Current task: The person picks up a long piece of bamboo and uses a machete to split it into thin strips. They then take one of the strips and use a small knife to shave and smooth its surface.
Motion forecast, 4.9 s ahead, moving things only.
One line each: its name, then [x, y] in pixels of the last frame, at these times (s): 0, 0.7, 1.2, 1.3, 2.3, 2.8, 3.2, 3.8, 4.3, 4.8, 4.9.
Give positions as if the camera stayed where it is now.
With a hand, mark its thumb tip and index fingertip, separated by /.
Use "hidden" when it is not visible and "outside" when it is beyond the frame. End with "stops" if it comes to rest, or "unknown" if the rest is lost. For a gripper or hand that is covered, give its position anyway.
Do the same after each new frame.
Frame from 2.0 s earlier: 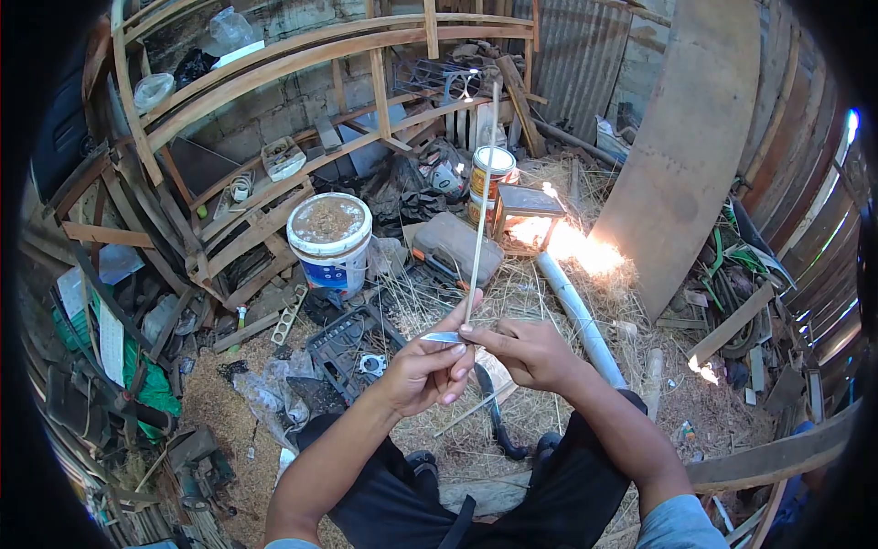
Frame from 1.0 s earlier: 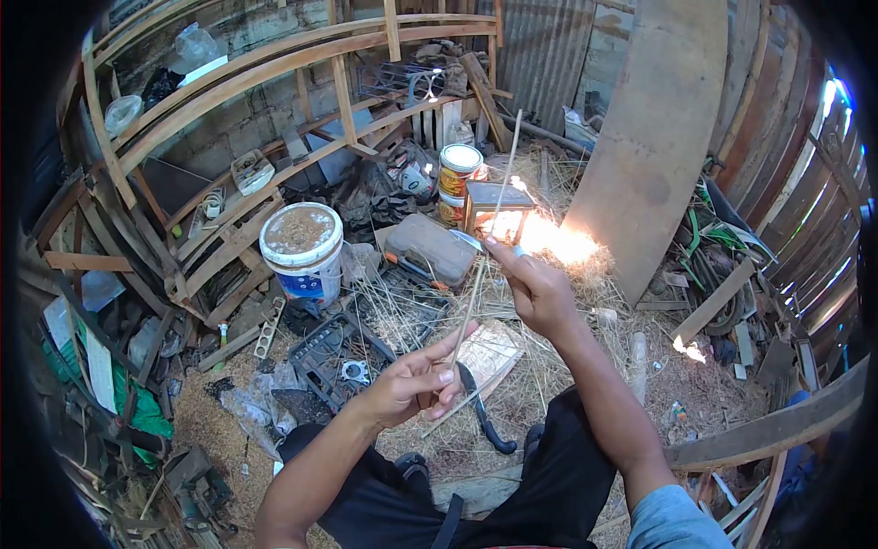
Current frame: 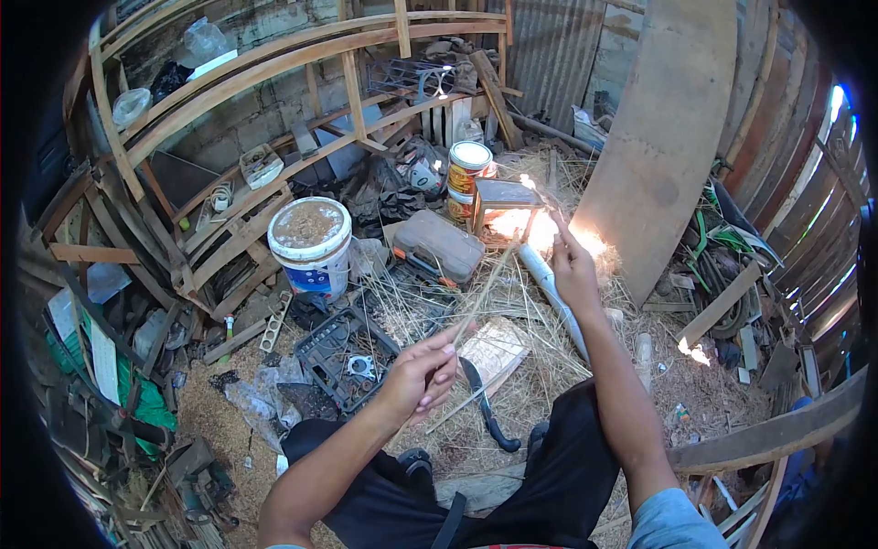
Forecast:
thin bamboo strip: [486, 291] [515, 287] [454, 247] [461, 237] [467, 302] [464, 248] [485, 276] [488, 296] [423, 380] [435, 380] [437, 395]
small knife: [553, 215] [549, 254] [435, 321] [432, 324] [553, 217] [448, 298] [519, 228] [537, 229] [480, 276] [498, 267] [498, 280]
left hand: [451, 351]/[470, 326] [464, 361]/[491, 341] [427, 327]/[446, 295] [426, 328]/[445, 303] [438, 361]/[460, 330] [424, 340]/[445, 304] [443, 356]/[467, 321] [442, 362]/[471, 336] [442, 344]/[461, 319] [450, 347]/[470, 327] [457, 350]/[479, 334]
right hand: [555, 239]/[553, 218] [535, 253]/[521, 262] [468, 345]/[436, 317] [469, 343]/[435, 317] [554, 252]/[549, 228] [481, 321]/[452, 293] [537, 253]/[520, 222] [546, 253]/[536, 221] [502, 296]/[478, 266] [492, 274]/[484, 289] [481, 281]/[477, 295]

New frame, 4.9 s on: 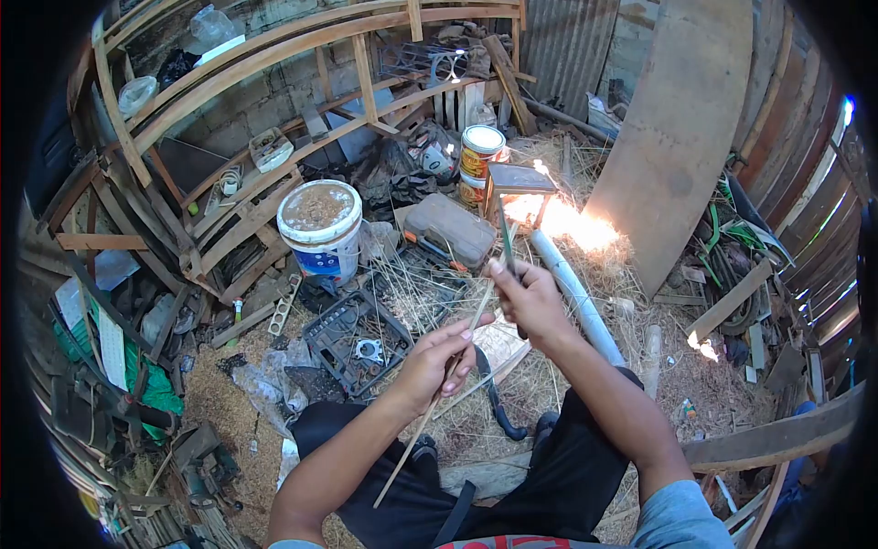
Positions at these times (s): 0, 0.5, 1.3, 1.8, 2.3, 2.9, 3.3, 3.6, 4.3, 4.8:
thin bamboo strip: [444, 382] [540, 311] [463, 222] [463, 230] [518, 286] [447, 221] [472, 233] [481, 228] [500, 273] [460, 232]
small knife: [510, 265] [619, 226] [439, 315] [455, 282] [589, 205] [528, 246] [439, 310] [443, 308] [578, 197] [450, 290]
left hand: [466, 336]/[490, 320] [483, 371]/[509, 359] [429, 318]/[449, 289] [439, 322]/[455, 294] [460, 360]/[484, 339] [409, 305]/[431, 275] [432, 316]/[452, 286] [427, 320]/[452, 291] [422, 351]/[454, 327] [413, 318]/[432, 282]
right hand: [492, 265]/[488, 279] [607, 216]/[594, 219] [480, 335]/[439, 311] [493, 306]/[453, 280] [591, 221]/[589, 192] [532, 253]/[527, 232] [470, 333]/[438, 307] [479, 323]/[442, 301] [588, 222]/[586, 197] [470, 321]/[452, 283]

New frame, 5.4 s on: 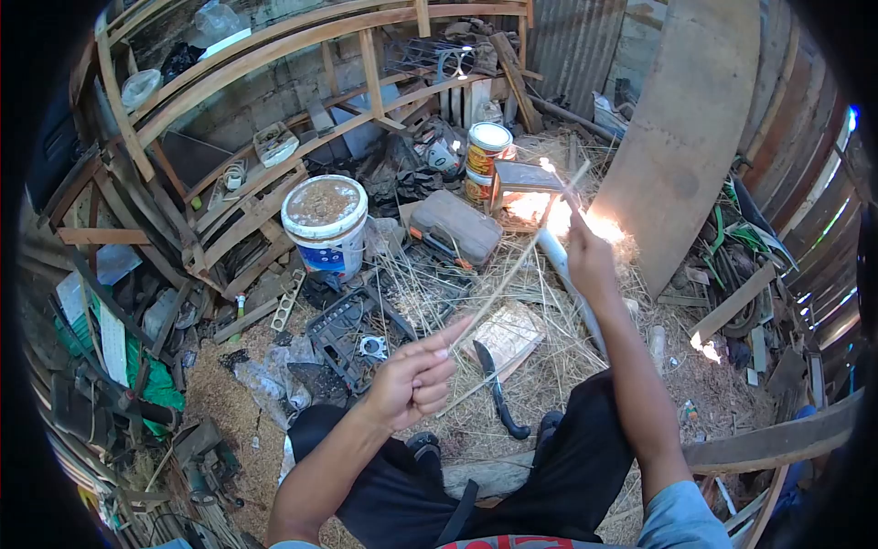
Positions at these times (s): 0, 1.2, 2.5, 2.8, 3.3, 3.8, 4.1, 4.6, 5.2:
thin bamboo strip: [506, 279] [497, 219] [495, 231] [493, 259] [520, 263] [531, 284] [481, 236] [486, 228] [505, 287]
small knife: [569, 200] [456, 306] [471, 283] [504, 250] [582, 196] [621, 212] [569, 219] [453, 304] [584, 198]
left hand: [440, 353]/[464, 319] [439, 319]/[460, 285] [444, 327]/[459, 290] [448, 337]/[465, 301] [446, 354]/[470, 321] [448, 356]/[474, 323] [435, 318]/[457, 280] [438, 318]/[457, 281] [442, 356]/[467, 325]
right hand: [569, 236]/[567, 202] [492, 328]/[458, 297] [499, 307]/[474, 273] [524, 274]/[505, 242] [586, 223]/[578, 190] [623, 216]/[626, 203] [572, 224]/[570, 210] [491, 318]/[460, 281] [588, 213]/[585, 189]

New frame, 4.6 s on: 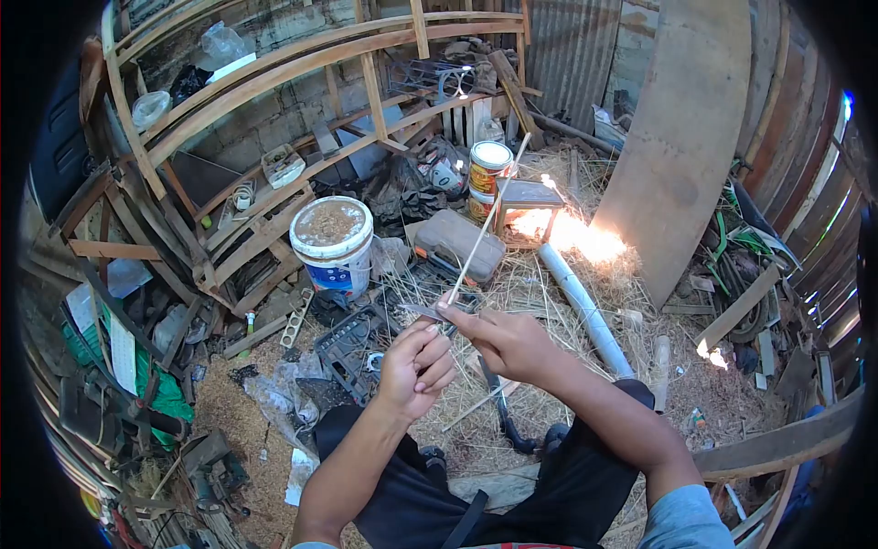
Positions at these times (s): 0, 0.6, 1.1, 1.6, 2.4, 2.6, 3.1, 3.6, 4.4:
thin bamboo strip: [476, 246] [497, 300] [467, 262] [463, 250] [506, 288] [515, 283] [524, 278] [443, 355] [417, 397]
small knife: [447, 317] [576, 212] [581, 226] [431, 332] [576, 209] [568, 221] [559, 248] [474, 322] [432, 321]
left hand: [432, 330]/[451, 295] [437, 365]/[462, 337] [421, 343]/[442, 309] [417, 334]/[434, 298] [447, 372]/[470, 337] [452, 376]/[473, 341] [461, 383]/[474, 347] [436, 333]/[455, 338] [425, 333]/[434, 307]
right hand: [484, 330]/[452, 296] [580, 227]/[576, 204] [577, 237]/[575, 231] [464, 352]/[430, 323] [568, 230]/[570, 207] [570, 229]/[565, 207] [547, 241]/[536, 251] [459, 321]/[455, 316] [469, 349]/[437, 315]

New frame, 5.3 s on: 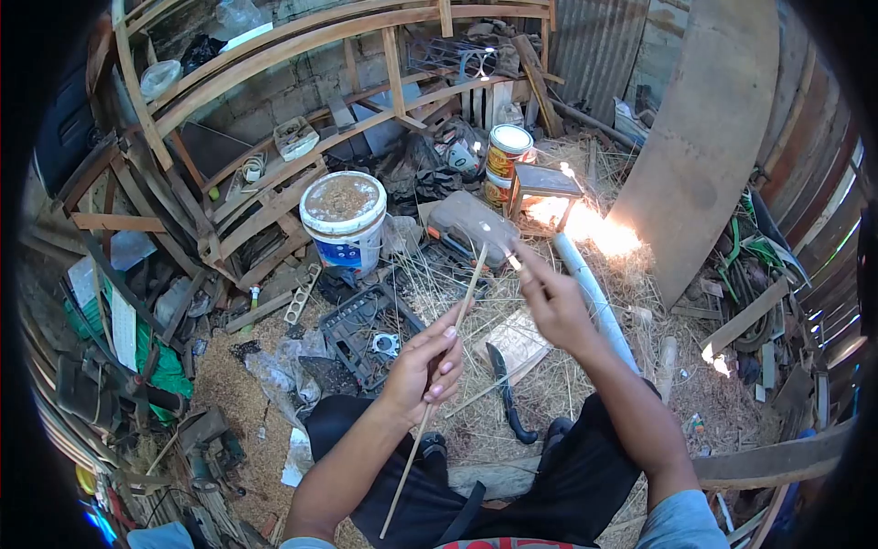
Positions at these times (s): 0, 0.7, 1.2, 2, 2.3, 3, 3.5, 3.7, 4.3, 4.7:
thin bamboo strip: [436, 387] [446, 388] [457, 395] [428, 399] [426, 401] [430, 396] [438, 398] [440, 414] [455, 358] [466, 347]
small knife: [516, 261] [529, 255] [540, 269] [458, 335] [462, 328] [451, 332] [467, 322] [569, 249] [573, 252] [516, 260]
left hand: [450, 331]/[467, 303] [464, 334]/[476, 309] [481, 349]/[490, 325] [449, 337]/[470, 309] [450, 338]/[468, 315] [444, 330]/[461, 301] [457, 333]/[468, 305] [462, 353]/[477, 323] [479, 279]/[498, 241] [477, 279]/[488, 232]
right hand: [525, 273]/[519, 247] [535, 263]/[512, 262] [519, 277]/[513, 275] [495, 352]/[457, 333] [511, 336]/[465, 323] [491, 355]/[453, 328] [506, 334]/[467, 318] [567, 250]/[559, 232] [578, 293]/[572, 245] [551, 302]/[519, 256]

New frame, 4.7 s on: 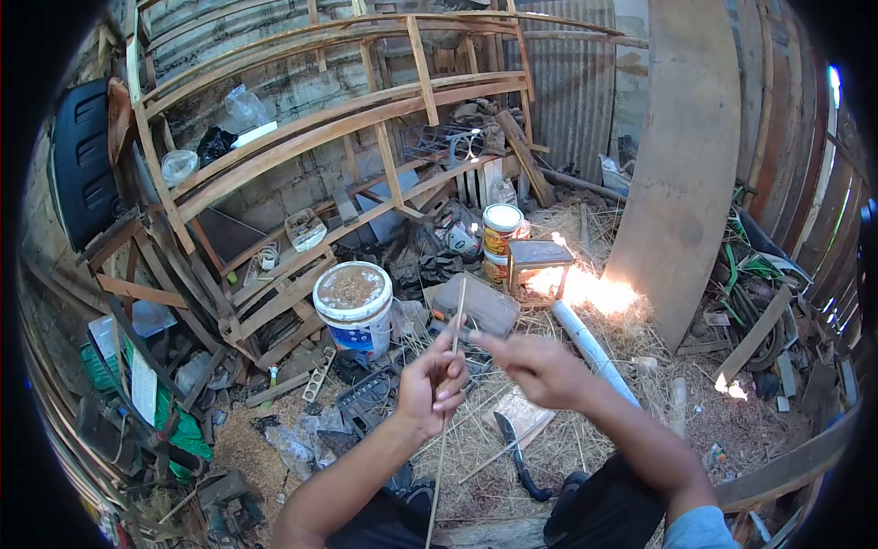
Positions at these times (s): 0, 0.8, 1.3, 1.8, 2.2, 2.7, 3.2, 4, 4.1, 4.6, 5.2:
thin bamboo strip: [447, 409] [432, 435] [443, 431] [439, 428] [444, 438] [439, 438] [435, 443] [439, 445] [437, 444] [440, 428] [439, 435]
small knife: [477, 339] [531, 286] [523, 303] [459, 380] [560, 279] [464, 380] [570, 266] [552, 301] [570, 269] [477, 353] [500, 317]
left hand: [450, 355]/[460, 318] [444, 390]/[461, 364] [458, 389]/[476, 363] [457, 385]/[457, 391] [465, 392]/[484, 372] [464, 384]/[472, 386] [461, 392]/[473, 367] [469, 394]/[480, 374] [463, 393]/[475, 367] [458, 386]/[472, 358] [469, 361]/[479, 340]
right hand: [513, 368]/[477, 336] [536, 322]/[517, 285] [533, 333]/[519, 301] [486, 400]/[454, 370] [562, 303]/[556, 274] [492, 398]/[458, 370] [567, 292]/[563, 264] [554, 313]/[543, 288] [569, 289]/[563, 265] [504, 376]/[474, 348] [519, 334]/[504, 305]

